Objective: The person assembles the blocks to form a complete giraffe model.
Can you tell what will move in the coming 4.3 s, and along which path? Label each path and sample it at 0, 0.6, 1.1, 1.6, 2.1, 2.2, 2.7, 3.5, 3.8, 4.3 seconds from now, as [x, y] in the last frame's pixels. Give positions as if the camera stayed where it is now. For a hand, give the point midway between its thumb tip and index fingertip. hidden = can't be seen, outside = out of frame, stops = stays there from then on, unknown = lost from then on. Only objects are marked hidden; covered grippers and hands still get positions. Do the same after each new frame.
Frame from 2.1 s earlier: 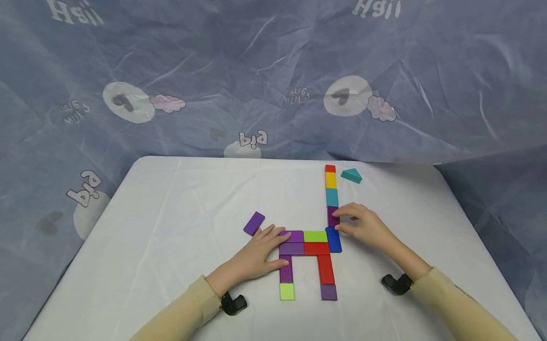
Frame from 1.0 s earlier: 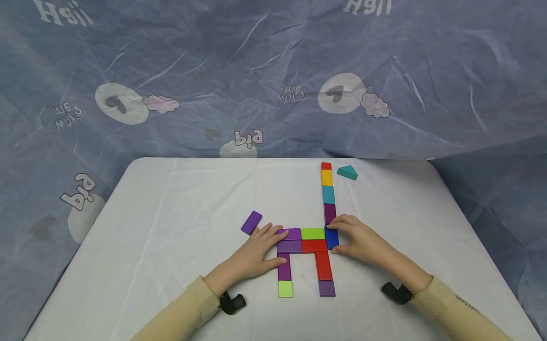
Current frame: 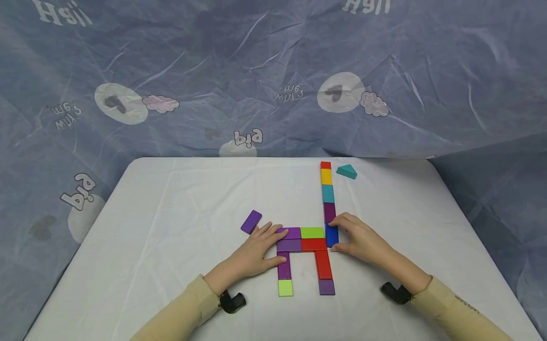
right hand: [337, 238] [342, 221] [359, 173] [360, 169] [357, 166] [356, 166] stops

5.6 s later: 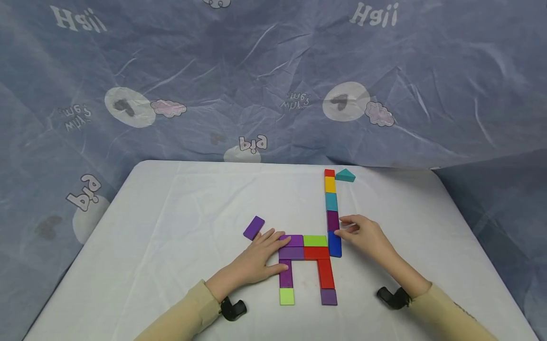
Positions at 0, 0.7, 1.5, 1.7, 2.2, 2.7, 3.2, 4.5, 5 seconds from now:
right hand: [344, 228] [344, 247] [340, 246] [340, 247] [341, 246] [341, 245] [341, 247] [328, 271] [330, 272]

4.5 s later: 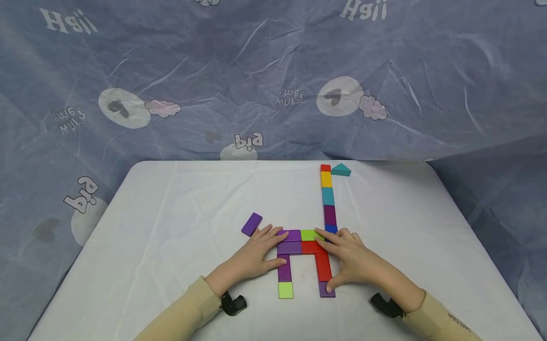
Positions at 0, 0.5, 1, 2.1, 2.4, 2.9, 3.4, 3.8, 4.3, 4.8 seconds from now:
right hand: [325, 264] [326, 265] [326, 251] stops

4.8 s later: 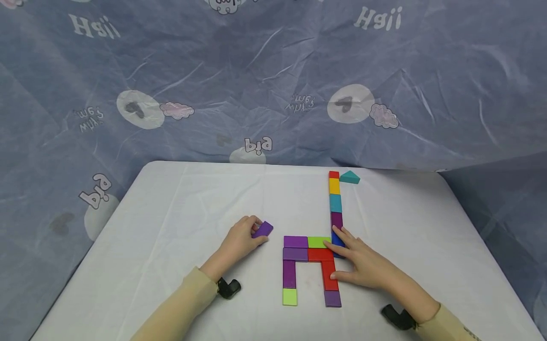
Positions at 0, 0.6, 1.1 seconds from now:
purple rectangular block: [262, 230] [271, 243] hidden
left hand: [270, 232] [279, 246] unknown

